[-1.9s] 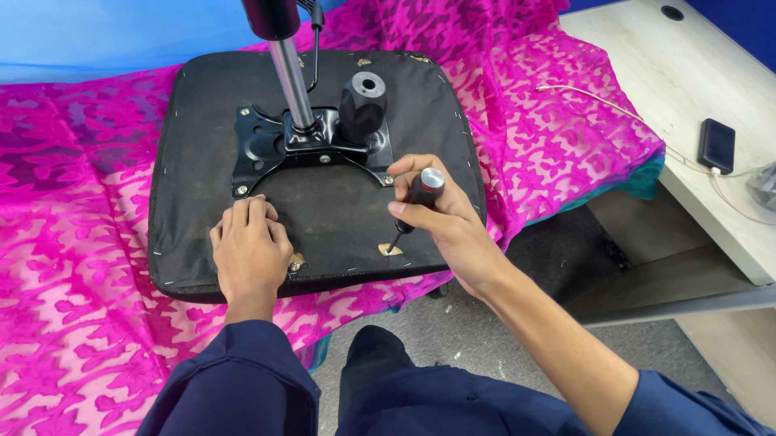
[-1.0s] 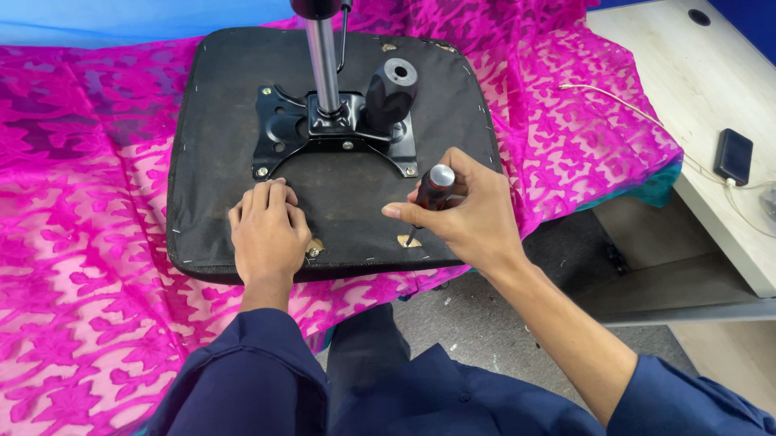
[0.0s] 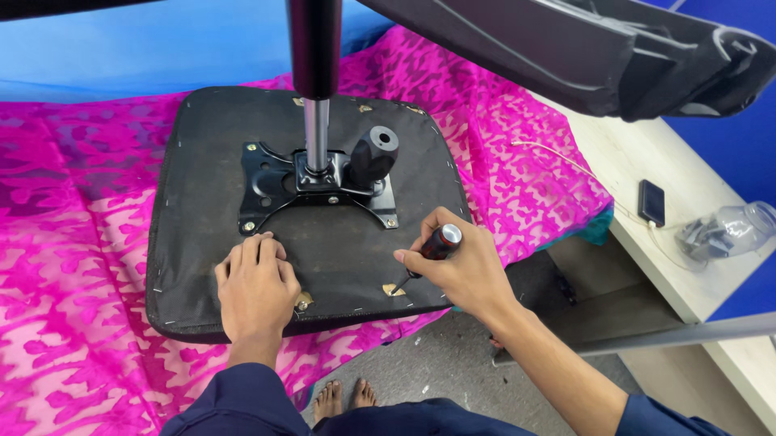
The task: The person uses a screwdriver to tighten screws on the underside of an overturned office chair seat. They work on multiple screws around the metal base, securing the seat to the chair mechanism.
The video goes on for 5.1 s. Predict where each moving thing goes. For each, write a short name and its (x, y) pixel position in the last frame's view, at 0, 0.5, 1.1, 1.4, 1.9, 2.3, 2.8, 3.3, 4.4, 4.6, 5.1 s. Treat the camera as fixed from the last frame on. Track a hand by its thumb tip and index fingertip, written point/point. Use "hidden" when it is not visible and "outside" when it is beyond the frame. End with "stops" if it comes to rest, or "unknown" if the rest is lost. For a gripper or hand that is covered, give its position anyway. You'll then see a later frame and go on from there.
black and red screwdriver: (430, 251) (434, 249) (427, 248) (432, 246) (458, 259) (467, 267) (511, 268) (542, 271) (503, 267) (488, 267) (461, 267)
left hand: (277, 261)/(277, 254) (291, 260)/(288, 250) (306, 256)/(306, 248) (303, 256)/(304, 248) (288, 261)/(297, 257) (290, 263)/(295, 259) (292, 263)/(296, 260) (308, 246)/(312, 248) (313, 248)/(316, 227) stops
right hand: (397, 256)/(425, 249) (401, 252)/(429, 246) (394, 234)/(416, 238) (408, 239)/(422, 233) (440, 258)/(460, 244) (449, 252)/(486, 253) (520, 243)/(538, 254) (547, 252)/(564, 255) (496, 250)/(513, 251) (483, 254)/(499, 252) (452, 257)/(470, 253)

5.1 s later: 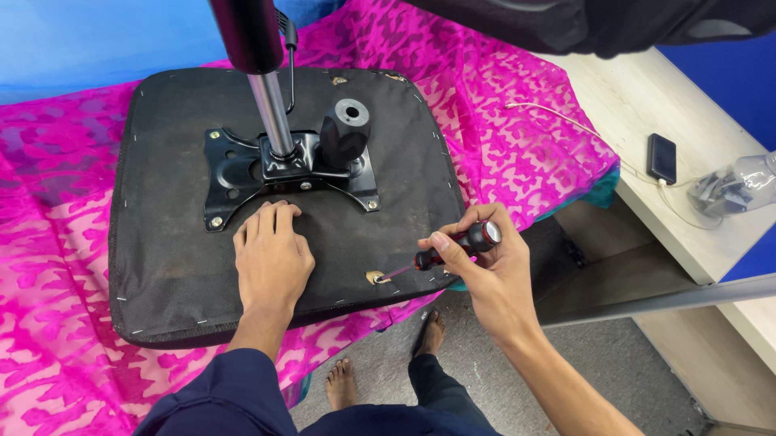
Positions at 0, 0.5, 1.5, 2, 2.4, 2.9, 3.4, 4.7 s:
black and red screwdriver: (451, 247) (398, 242) (316, 260) (319, 247) (319, 241) (273, 253) (279, 260) (270, 262)
left hand: (293, 235)/(293, 211) (248, 249)/(256, 241) (251, 249)/(253, 244) (253, 248)/(255, 243) (254, 249)/(256, 244) (253, 247)/(253, 242) (250, 250)/(251, 244) (255, 248)/(251, 238)
right hand: (440, 236)/(460, 230) (386, 244)/(409, 216) (298, 274)/(313, 242) (308, 256)/(323, 223) (309, 247)/(323, 216) (235, 238)/(257, 229) (238, 218)/(273, 224) (242, 246)/(252, 246)

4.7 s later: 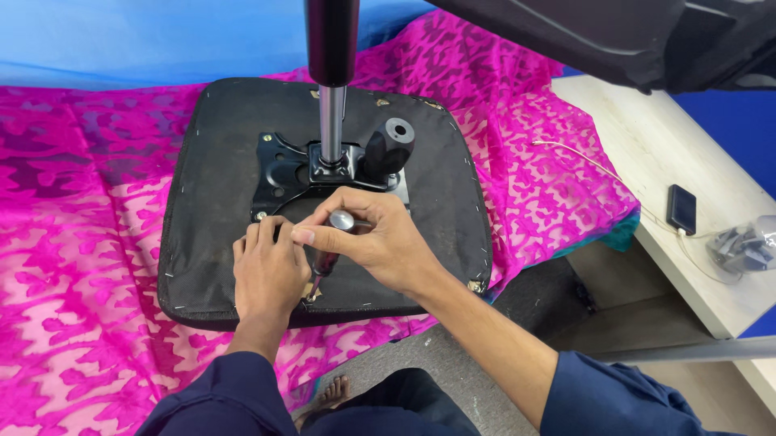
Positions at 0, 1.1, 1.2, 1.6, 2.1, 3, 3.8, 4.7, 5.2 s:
black and red screwdriver: (329, 251) (348, 266) (351, 269) (354, 271) (349, 276) (338, 262) (327, 255) (313, 275) (303, 255)
right hand: (308, 233)/(314, 235) (334, 224)/(371, 270) (337, 232)/(375, 275) (338, 238)/(377, 281) (328, 240)/(355, 285) (304, 233)/(343, 271) (289, 217)/(311, 257) (264, 257)/(292, 291) (270, 215)/(275, 263)

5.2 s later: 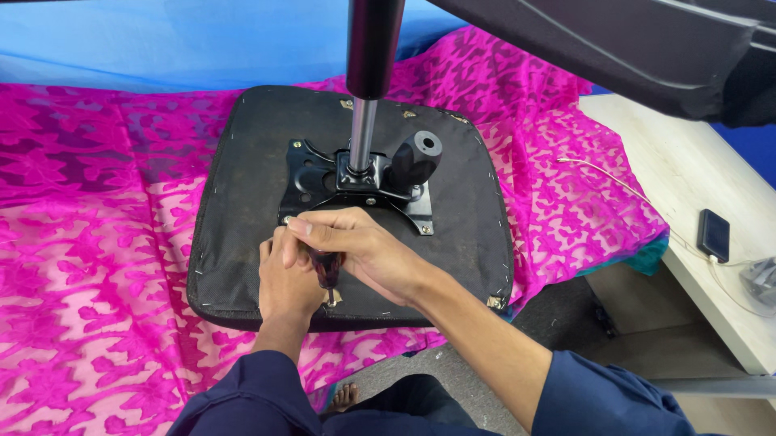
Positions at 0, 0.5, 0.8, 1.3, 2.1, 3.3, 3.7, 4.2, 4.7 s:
black and red screwdriver: (327, 260) (332, 272) (341, 286) (327, 270) (319, 272) hidden hidden hidden (313, 285)
right hand: (299, 220)/(300, 266) (283, 277)/(253, 265) (283, 327)/(263, 327) (277, 221)/(302, 263) (283, 228)/(300, 271) (286, 233)/(296, 277) (292, 230)/(299, 277) (310, 218)/(314, 261) (243, 271)/(216, 274)

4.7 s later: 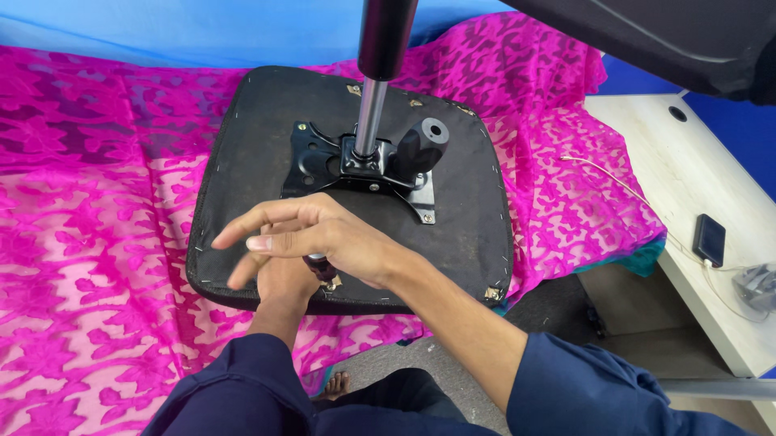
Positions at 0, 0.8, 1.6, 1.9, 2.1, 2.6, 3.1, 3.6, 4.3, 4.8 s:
black and red screwdriver: (320, 264) (354, 239) (345, 234) (347, 230) (353, 233) (355, 238) (330, 238) (346, 232) (367, 247) (379, 252)
right hand: (251, 245)/(221, 247) (350, 159)/(341, 203) (316, 193)/(294, 201) (323, 164)/(323, 203) (337, 170)/(342, 208) (338, 175)/(338, 220) (323, 176)/(308, 209) (331, 188)/(321, 134) (351, 221)/(319, 232) (373, 222)/(347, 235)

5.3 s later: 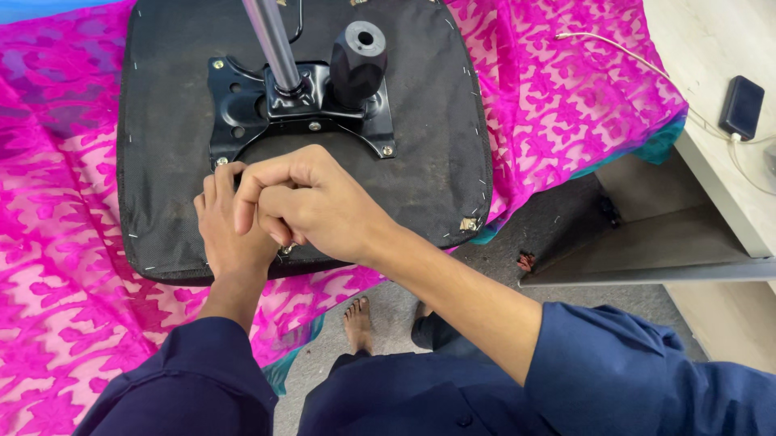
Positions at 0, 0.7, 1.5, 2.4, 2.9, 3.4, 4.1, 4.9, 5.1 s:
black and red screwdriver: (298, 235) (302, 224) (298, 217) (283, 218) (294, 219) (275, 212) (247, 208) (262, 214) (271, 215)
left hand: (284, 198)/(268, 183) (260, 193)/(261, 189) (261, 196)/(261, 192) (264, 199)/(264, 194) (264, 199)/(264, 194) (269, 201)/(265, 187) (279, 207)/(267, 188) (275, 201)/(262, 187) (265, 199)/(262, 191)
right hand: (269, 204)/(250, 227) (299, 181)/(281, 203) (293, 171)/(275, 189) (281, 173)/(258, 187) (292, 172)/(271, 186) (254, 203)/(184, 184) (185, 155)/(212, 206) (219, 153)/(237, 207) (250, 131)/(256, 185)

